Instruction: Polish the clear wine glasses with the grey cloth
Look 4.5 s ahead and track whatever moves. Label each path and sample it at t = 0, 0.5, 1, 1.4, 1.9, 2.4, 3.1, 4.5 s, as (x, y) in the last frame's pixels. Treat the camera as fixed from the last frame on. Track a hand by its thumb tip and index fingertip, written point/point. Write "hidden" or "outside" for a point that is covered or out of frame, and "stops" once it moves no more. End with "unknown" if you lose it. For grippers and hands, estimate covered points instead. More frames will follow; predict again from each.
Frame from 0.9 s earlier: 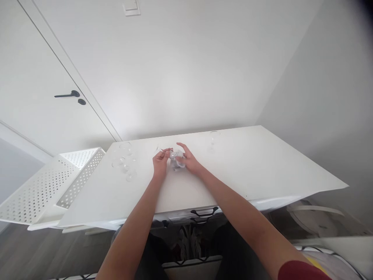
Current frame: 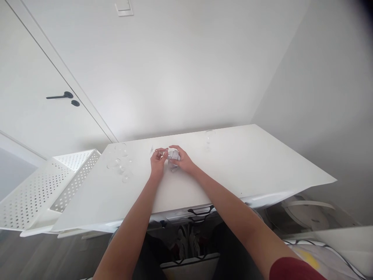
clear wine glass: (167, 155) (166, 156) (168, 155) (169, 154) (166, 156) (170, 154) (176, 158) (175, 159)
grey cloth: (174, 158) (173, 160) (175, 158) (176, 156) (173, 159) (179, 156) (184, 150) (180, 152)
left hand: (167, 152)/(165, 152) (165, 151)/(164, 151) (167, 152)/(167, 151) (168, 152)/(168, 151) (164, 151)/(165, 152) (166, 151)/(167, 152) (172, 160)/(177, 157) (176, 158)/(174, 158)
right hand: (170, 160)/(170, 148) (170, 160)/(170, 149) (173, 157)/(172, 149) (175, 154)/(175, 146) (170, 160)/(170, 150) (176, 154)/(178, 145) (182, 150)/(184, 141) (181, 152)/(179, 146)

